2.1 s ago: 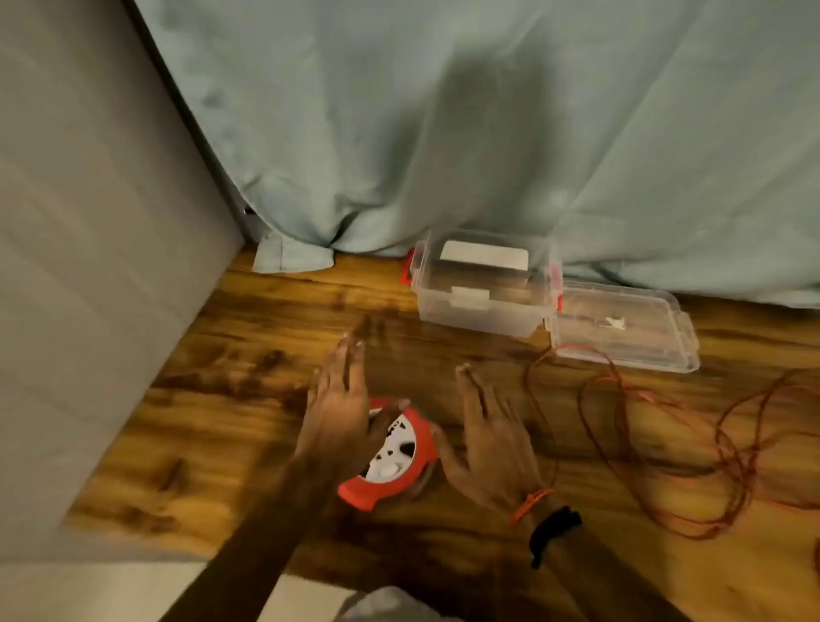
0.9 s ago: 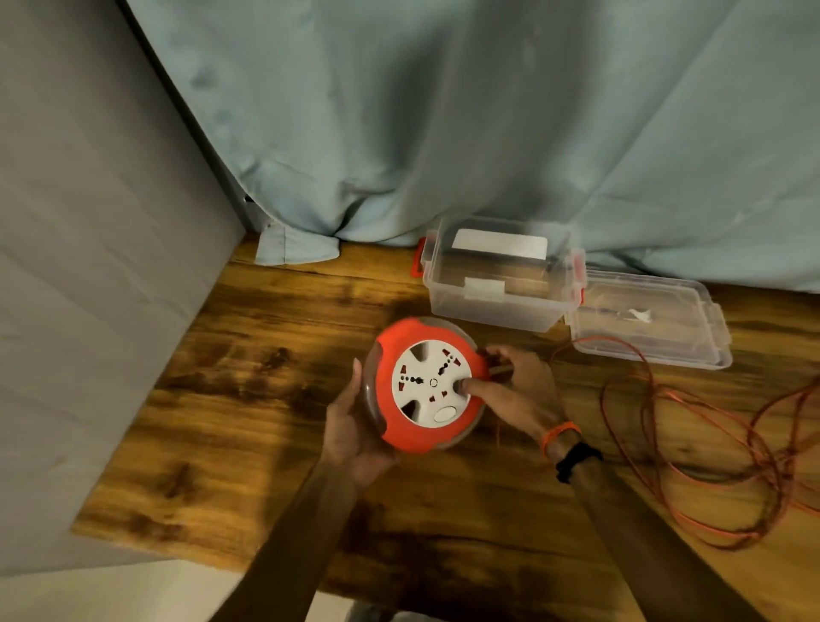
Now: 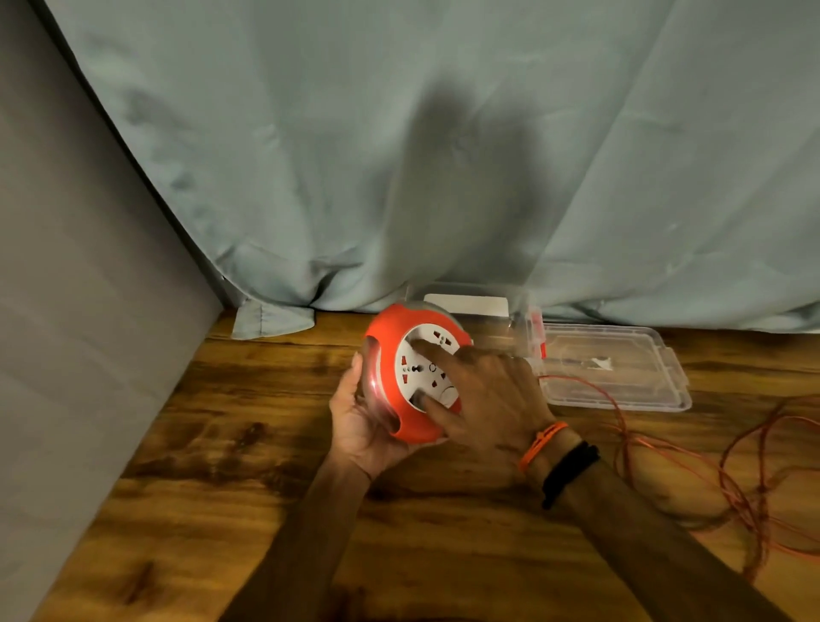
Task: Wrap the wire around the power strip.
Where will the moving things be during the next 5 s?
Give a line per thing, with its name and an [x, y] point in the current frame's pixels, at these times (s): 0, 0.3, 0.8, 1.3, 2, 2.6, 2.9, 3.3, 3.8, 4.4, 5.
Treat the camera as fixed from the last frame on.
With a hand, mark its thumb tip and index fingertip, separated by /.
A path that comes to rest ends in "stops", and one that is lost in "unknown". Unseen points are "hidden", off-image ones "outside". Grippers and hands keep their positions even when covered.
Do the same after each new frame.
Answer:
round orange and white power strip reel with cord: [418, 372] [425, 373] [421, 386] [422, 436] [441, 476] [426, 451] [428, 455] [420, 446] [420, 459] [425, 463] [418, 465]
left hand: [367, 357]/[423, 357] [372, 358]/[425, 350] [373, 367]/[426, 352] [381, 394]/[439, 382] [400, 425]/[445, 394] [391, 429]/[438, 390] [395, 438]/[438, 394] [383, 417]/[432, 384] [393, 417]/[445, 406] [384, 420]/[438, 400] [380, 403]/[449, 399]
right hand: [415, 392]/[414, 326] [413, 387]/[425, 327] [428, 385]/[442, 342] [438, 426]/[405, 389] [443, 450]/[452, 405] [453, 425]/[434, 387] [424, 440]/[465, 386] [449, 433]/[435, 390] [454, 432]/[433, 393] [422, 450]/[452, 416] [447, 441]/[443, 412]

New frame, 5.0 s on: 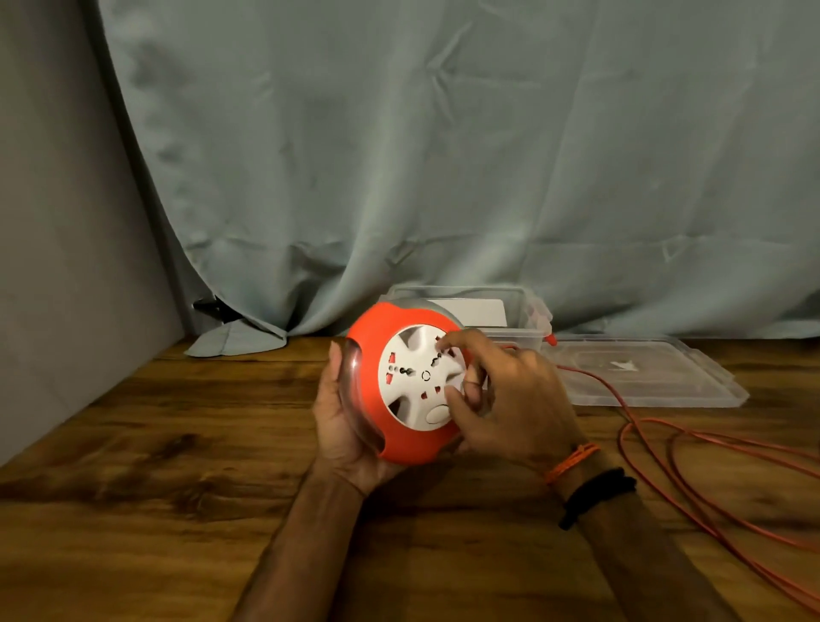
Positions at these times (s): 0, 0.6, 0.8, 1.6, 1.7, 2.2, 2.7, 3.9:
round orange and white power strip reel with cord: [405, 381] [415, 380] [412, 381] [415, 383] [412, 382] [423, 383] [411, 384] [422, 385]
left hand: [356, 346]/[445, 345] [357, 349]/[427, 342] [353, 347]/[425, 341] [357, 349]/[430, 345] [357, 348]/[428, 344] [364, 351]/[432, 346] [356, 346]/[429, 341] [365, 349]/[439, 345]
right hand: [446, 387]/[438, 345] [396, 387]/[451, 411] [427, 392]/[445, 365] [412, 397]/[454, 391] [433, 399]/[445, 363] [418, 415]/[462, 383] [456, 399]/[437, 333] [444, 413]/[454, 352]

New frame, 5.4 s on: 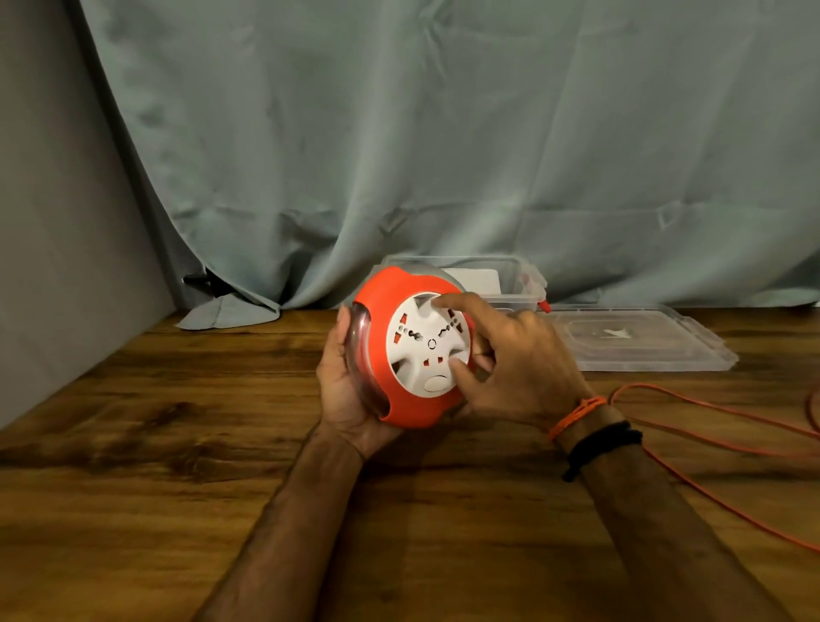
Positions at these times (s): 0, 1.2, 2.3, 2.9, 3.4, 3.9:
right hand: [452, 358]/[438, 304] [452, 361]/[440, 301] [399, 359]/[459, 370] [451, 363]/[440, 297] [419, 349]/[460, 354] [435, 374]/[457, 316]

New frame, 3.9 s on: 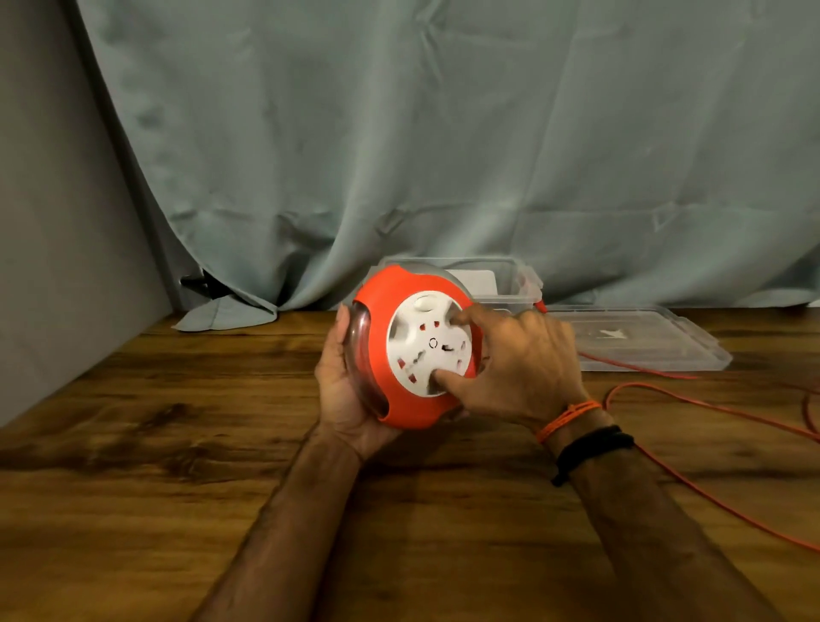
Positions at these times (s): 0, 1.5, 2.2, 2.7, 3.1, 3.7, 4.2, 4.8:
left hand: [356, 308]/[429, 304] [364, 312]/[446, 317] [352, 310]/[418, 304] [358, 314]/[442, 318] [344, 309]/[415, 300] [364, 310]/[448, 315] [348, 313]/[413, 306] [360, 312]/[440, 317]
right hand: [432, 374]/[453, 316] [460, 356]/[432, 298] [402, 370]/[458, 359] [457, 355]/[423, 297] [410, 375]/[448, 330] [454, 355]/[426, 297] [403, 374]/[455, 353] [460, 354]/[424, 306]

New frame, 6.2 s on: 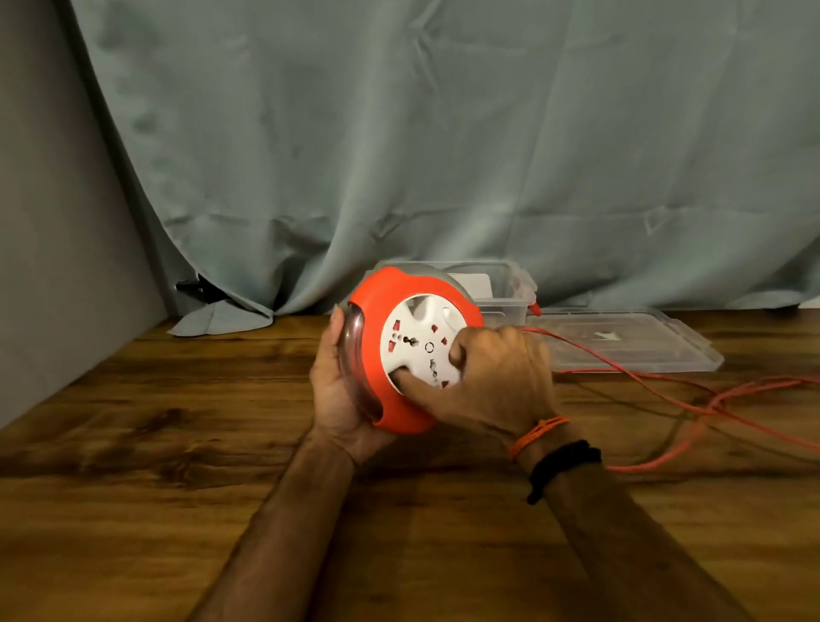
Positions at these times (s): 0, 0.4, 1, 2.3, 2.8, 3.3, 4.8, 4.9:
left hand: [347, 314]/[415, 307] [354, 312]/[435, 314] [349, 315]/[416, 308] [343, 314]/[411, 307] [362, 313]/[448, 320] [344, 310]/[413, 302] unknown
right hand: [394, 375]/[454, 363] [433, 359]/[443, 333] [416, 388]/[459, 343] [393, 373]/[450, 359] [450, 362]/[424, 306] [398, 375]/[451, 348] [407, 367]/[455, 348] [424, 362]/[460, 335]

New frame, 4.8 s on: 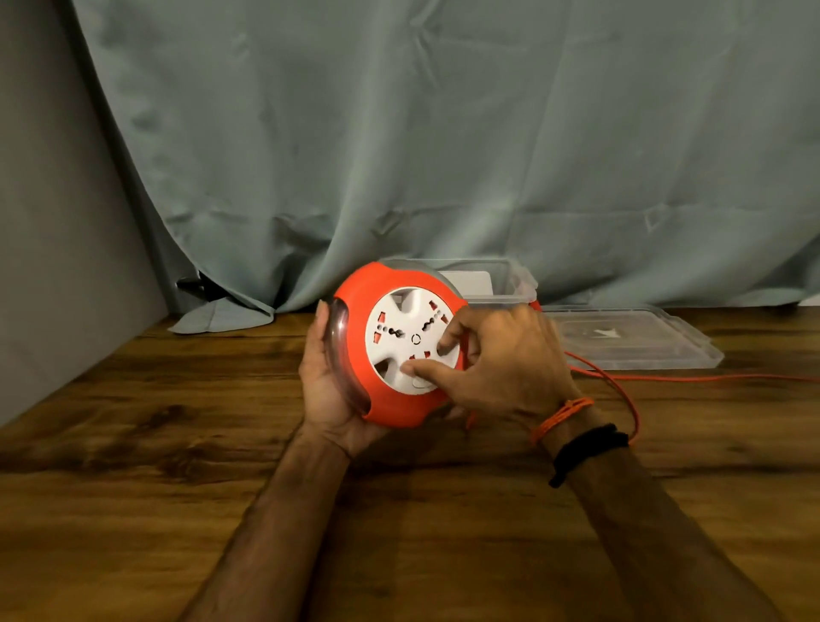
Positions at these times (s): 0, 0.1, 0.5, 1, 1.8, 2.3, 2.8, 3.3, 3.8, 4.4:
round orange and white power strip reel with cord: [398, 342] [397, 343] [389, 339] [364, 333] [367, 334] [398, 349] [405, 347] [411, 354] [415, 349] [409, 353]
right hand: [408, 363]/[455, 344] [424, 358]/[461, 332] [456, 343]/[472, 309] [546, 316]/[548, 315] [455, 330]/[455, 283] [440, 358]/[410, 302] [398, 370]/[450, 354] [454, 369]/[433, 315] [401, 366]/[459, 362] [446, 371]/[437, 306]

